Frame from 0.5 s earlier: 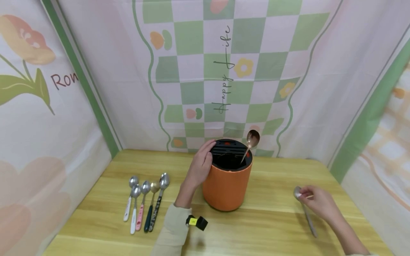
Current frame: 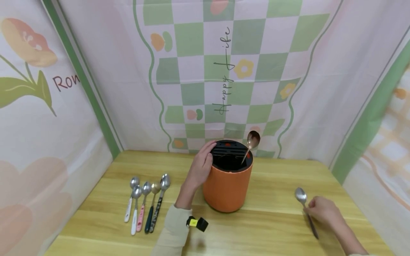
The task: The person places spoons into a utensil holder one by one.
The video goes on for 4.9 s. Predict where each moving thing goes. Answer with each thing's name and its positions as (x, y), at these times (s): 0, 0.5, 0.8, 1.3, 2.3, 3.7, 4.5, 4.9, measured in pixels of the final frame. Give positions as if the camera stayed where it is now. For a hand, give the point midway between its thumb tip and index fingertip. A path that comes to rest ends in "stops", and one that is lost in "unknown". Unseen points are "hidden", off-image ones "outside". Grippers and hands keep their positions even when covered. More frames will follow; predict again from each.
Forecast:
plain silver spoon: (307, 212) (307, 212) (306, 212) (304, 202) (280, 175) (251, 141) (246, 150) (247, 150)
right hand: (314, 209) (315, 214) (315, 214) (312, 204) (288, 177) (258, 146) (257, 156) (266, 163)

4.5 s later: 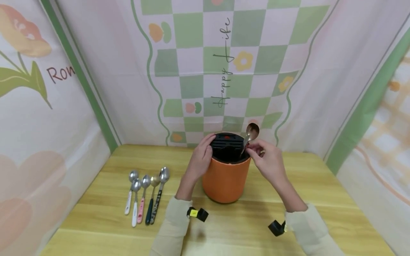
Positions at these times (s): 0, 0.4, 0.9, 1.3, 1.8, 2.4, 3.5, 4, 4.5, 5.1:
left hand: (222, 140) (222, 140) (222, 139) (222, 139) (222, 139) (211, 145) (158, 182) (158, 183) (158, 186) (154, 188)
right hand: (256, 149) (265, 156) (260, 141) (248, 136) (246, 137) (248, 139) stops

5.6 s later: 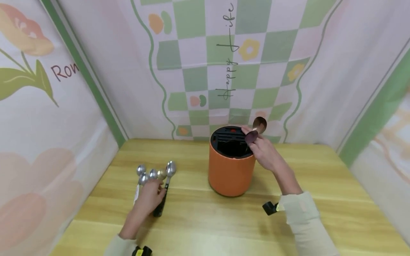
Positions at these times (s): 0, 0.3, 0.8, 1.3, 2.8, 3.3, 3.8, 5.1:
spoon with black patterned handle: (166, 188) (167, 187) (169, 187) (172, 182) (194, 142) (203, 125) (213, 115) (235, 136)
left hand: (173, 189) (174, 194) (176, 193) (179, 188) (205, 151) (215, 134) (226, 126) (215, 145)

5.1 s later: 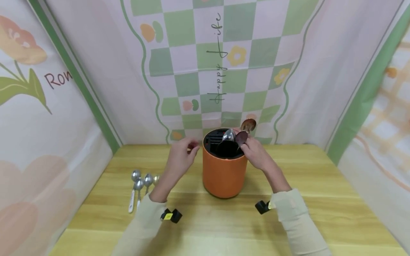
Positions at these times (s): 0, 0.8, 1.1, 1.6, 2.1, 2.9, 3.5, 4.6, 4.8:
gold spoon with dark green handle: (156, 180) (156, 180) (156, 180) (154, 196) (155, 198) (159, 190) (169, 177) (189, 150) (191, 144)
left hand: (208, 146) (170, 173) (165, 188) (161, 202) (160, 204) (168, 197) (178, 183) (199, 159) (201, 153)

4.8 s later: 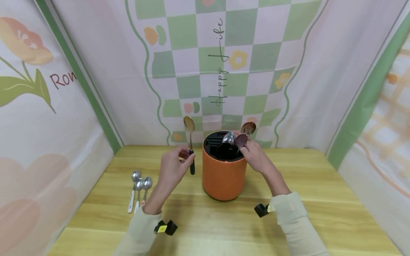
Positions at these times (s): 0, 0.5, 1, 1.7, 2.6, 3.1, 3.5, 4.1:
gold spoon with dark green handle: (191, 146) (196, 130) (207, 122) (215, 131) hidden hidden hidden hidden
left hand: (201, 154) (208, 139) (219, 133) (224, 141) (204, 150) (182, 164) (167, 178) (154, 199)

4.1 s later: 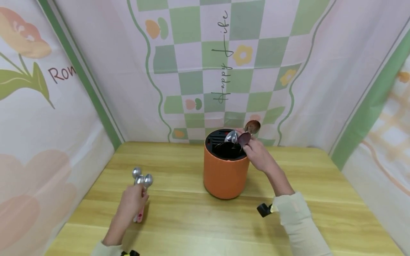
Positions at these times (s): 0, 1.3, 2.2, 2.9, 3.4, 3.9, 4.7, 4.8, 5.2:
spoon with pink handle: (144, 199) (149, 195) (163, 183) (192, 169) (204, 155) (208, 131) (224, 132) hidden hidden
left hand: (155, 197) (157, 200) (173, 184) (196, 170) (207, 157) (214, 136) (226, 139) (224, 140) (208, 147)

